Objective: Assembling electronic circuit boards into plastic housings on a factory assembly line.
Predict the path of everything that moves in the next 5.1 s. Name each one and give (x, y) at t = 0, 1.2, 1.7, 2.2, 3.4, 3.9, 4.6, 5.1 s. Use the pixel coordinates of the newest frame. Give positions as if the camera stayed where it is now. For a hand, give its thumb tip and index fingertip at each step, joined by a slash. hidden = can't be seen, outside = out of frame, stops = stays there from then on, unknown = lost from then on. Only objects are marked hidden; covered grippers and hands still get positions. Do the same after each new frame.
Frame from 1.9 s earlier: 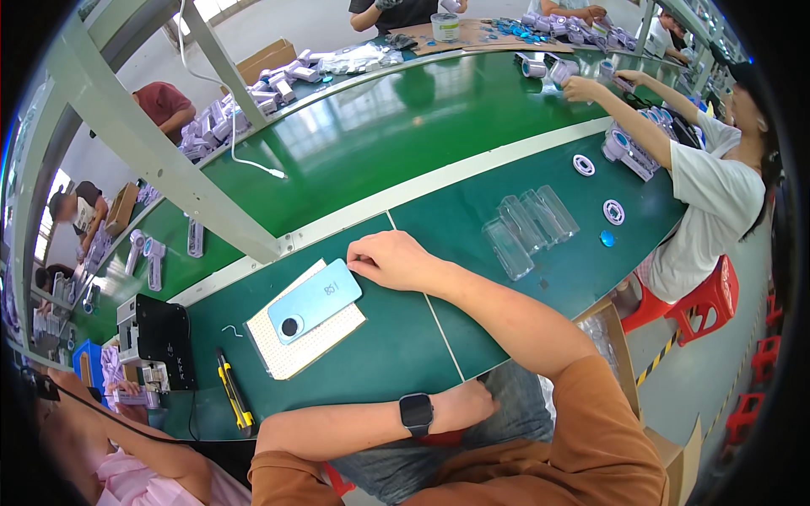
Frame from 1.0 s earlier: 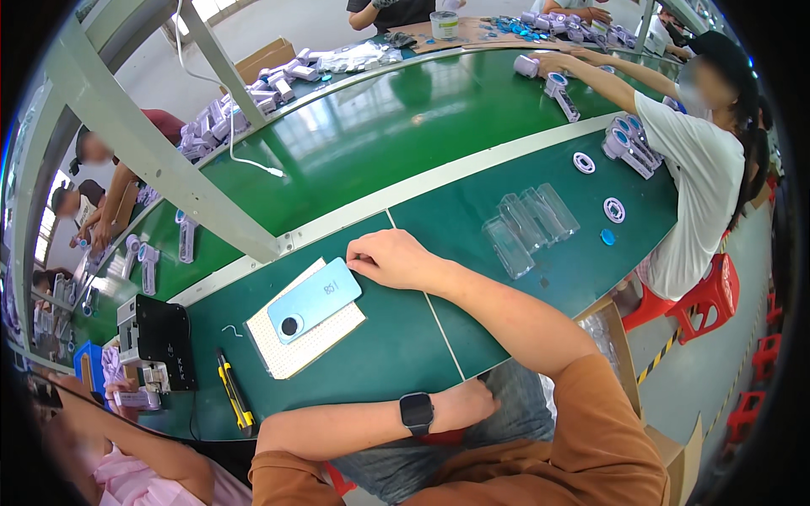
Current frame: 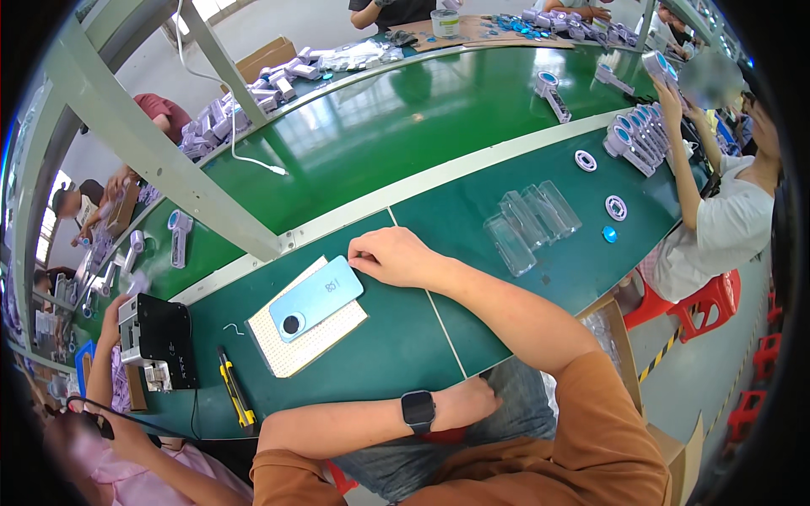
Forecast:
lilac handheld fan with blue disc: (551, 95) (551, 95) (551, 95) (551, 95) (551, 95) (505, 106) (448, 268) (316, 265)
left hand: (479, 403)/(482, 399) (477, 405)/(480, 401) (478, 404)/(482, 399) (478, 403)/(481, 399) (479, 403)/(481, 400) (494, 401)/(489, 400) (425, 261)/(366, 195) (324, 215)/(332, 200)

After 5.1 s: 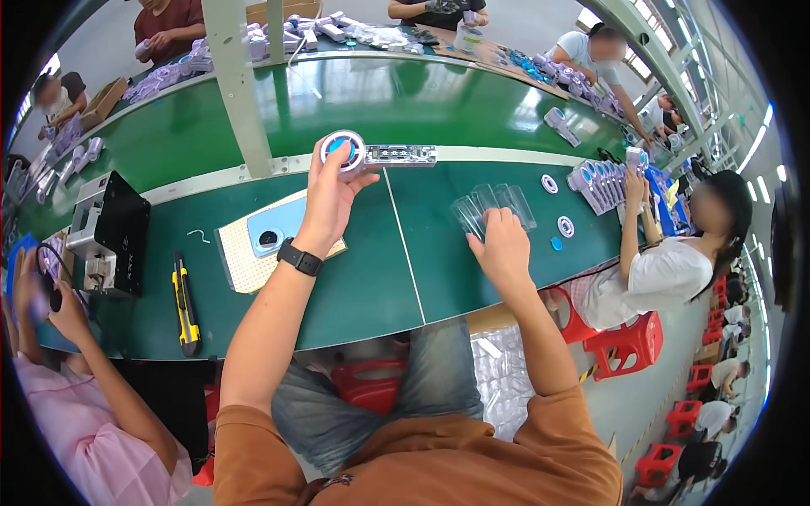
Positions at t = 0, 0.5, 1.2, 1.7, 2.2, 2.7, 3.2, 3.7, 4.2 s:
lilac handheld fan with blue disc: (372, 156) (340, 145) (372, 145) (377, 153) (382, 163) (383, 163) (385, 163) (381, 167) (393, 98)
clear plastic handle cover: (468, 220) (429, 154) (421, 156) (395, 170) (393, 184) (397, 181) (400, 179) (400, 179) (396, 109)
left hand: (344, 143)/(349, 136) (319, 139)/(328, 133) (332, 152)/(338, 149) (332, 151)/(344, 146) (335, 150)/(349, 151) (325, 147)/(346, 158) (327, 143)/(349, 148) (323, 146)/(346, 152) (375, 184)/(363, 195)
right hand: (469, 238)/(486, 219) (424, 162)/(428, 144) (402, 168)/(404, 151) (386, 187)/(396, 166) (378, 201)/(379, 169) (380, 197)/(373, 184) (380, 192)/(374, 177) (381, 192)/(371, 185) (388, 124)/(401, 111)

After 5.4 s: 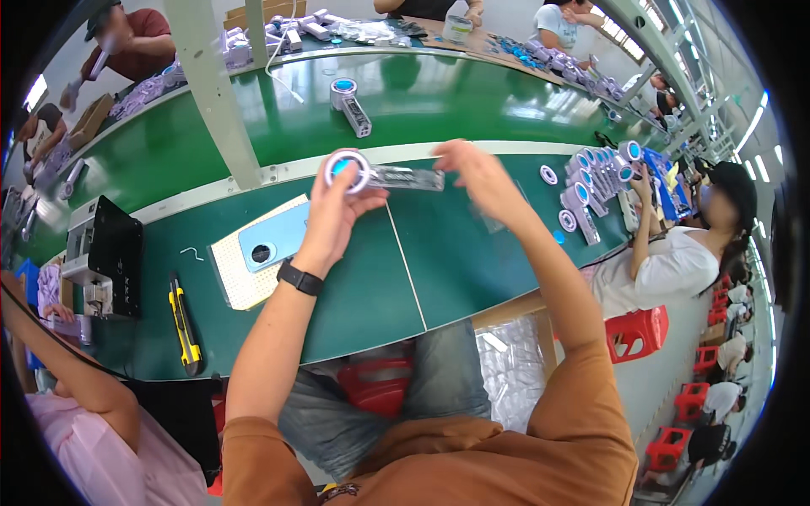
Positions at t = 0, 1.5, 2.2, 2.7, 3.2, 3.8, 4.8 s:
lilac handheld fan with blue disc: (377, 176) (378, 179) (408, 104) (337, 116) stops
clear plastic handle cover: hidden (396, 190) (414, 116) (342, 128) stops
left hand: (350, 164)/(356, 152) (336, 165)/(340, 149) (370, 189)/(354, 200) (362, 197)/(352, 212) (329, 184)/(328, 203) (321, 178)/(319, 195) (340, 191)/(333, 204)
right hand: (442, 169)/(446, 162) (380, 205)/(376, 173) (399, 124)/(421, 101) (357, 186)/(378, 193) (454, 370)/(452, 371) (461, 390)/(473, 389) (498, 387)/(499, 385)

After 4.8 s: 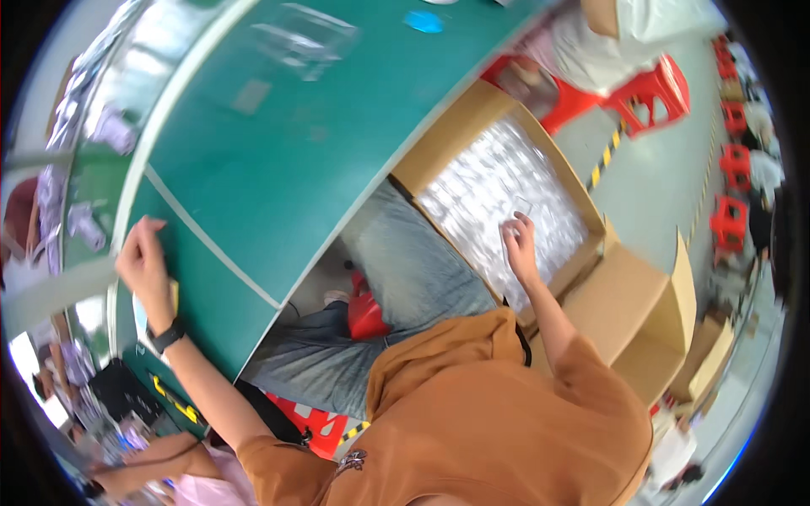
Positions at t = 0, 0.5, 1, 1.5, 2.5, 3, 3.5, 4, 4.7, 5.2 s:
clear plastic handle cover: (511, 235) (232, 89) (230, 102) stops
clear plastic handle cover: (514, 240) (263, 126) (286, 82) (281, 48) (262, 82) stops
clear plastic handle cover: hidden hidden hidden hidden (443, 199) (447, 196) (156, 193) (167, 192) stops
left hand: (147, 216)/(160, 222) (169, 209)/(177, 219) (171, 203)/(181, 210) (173, 205)/(181, 212) (163, 209)/(176, 218) (164, 207)/(173, 215) (158, 215)/(139, 209) (168, 215)/(155, 201) unknown
right hand: (507, 234)/(508, 229) (263, 148)/(265, 114) (243, 68)/(232, 42) (266, 51)/(256, 48) (439, 211)/(442, 189) (426, 240)/(419, 167) (189, 178)/(147, 170) (159, 195)/(155, 162) (142, 176)/(163, 157) (145, 180)/(169, 166)

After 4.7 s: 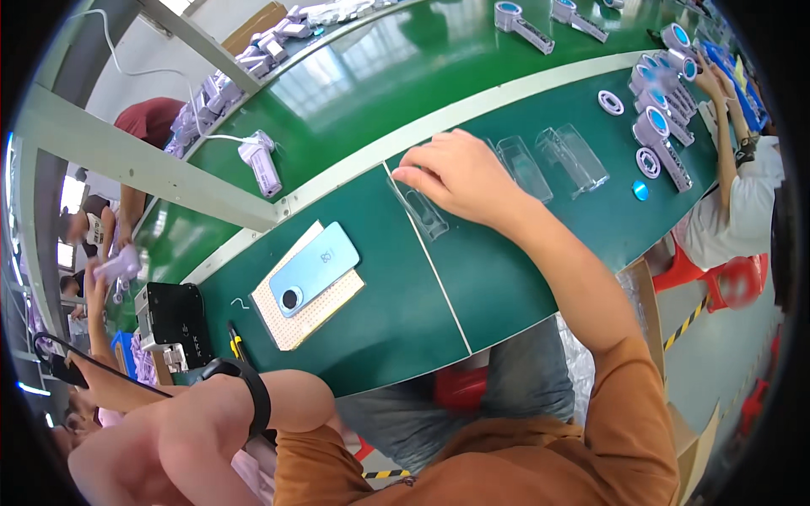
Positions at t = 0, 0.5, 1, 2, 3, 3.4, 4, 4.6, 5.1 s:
lilac handheld fan with blue disc: (521, 25) (521, 25) (521, 25) (521, 25) (389, 102) (267, 200) (276, 196) (281, 205) (319, 207)
clear plastic handle cover: (419, 209) (419, 209) (419, 209) (416, 207) (413, 208) (413, 208) (404, 104) (421, 143) (385, 179)
right hand: (399, 176)/(418, 173) (398, 181)/(417, 183) (404, 178)/(411, 178) (419, 175)/(419, 177) (444, 103)/(434, 78) (407, 184)/(424, 144) (430, 92)/(429, 87) (436, 84)/(421, 127) (400, 192)/(377, 167)

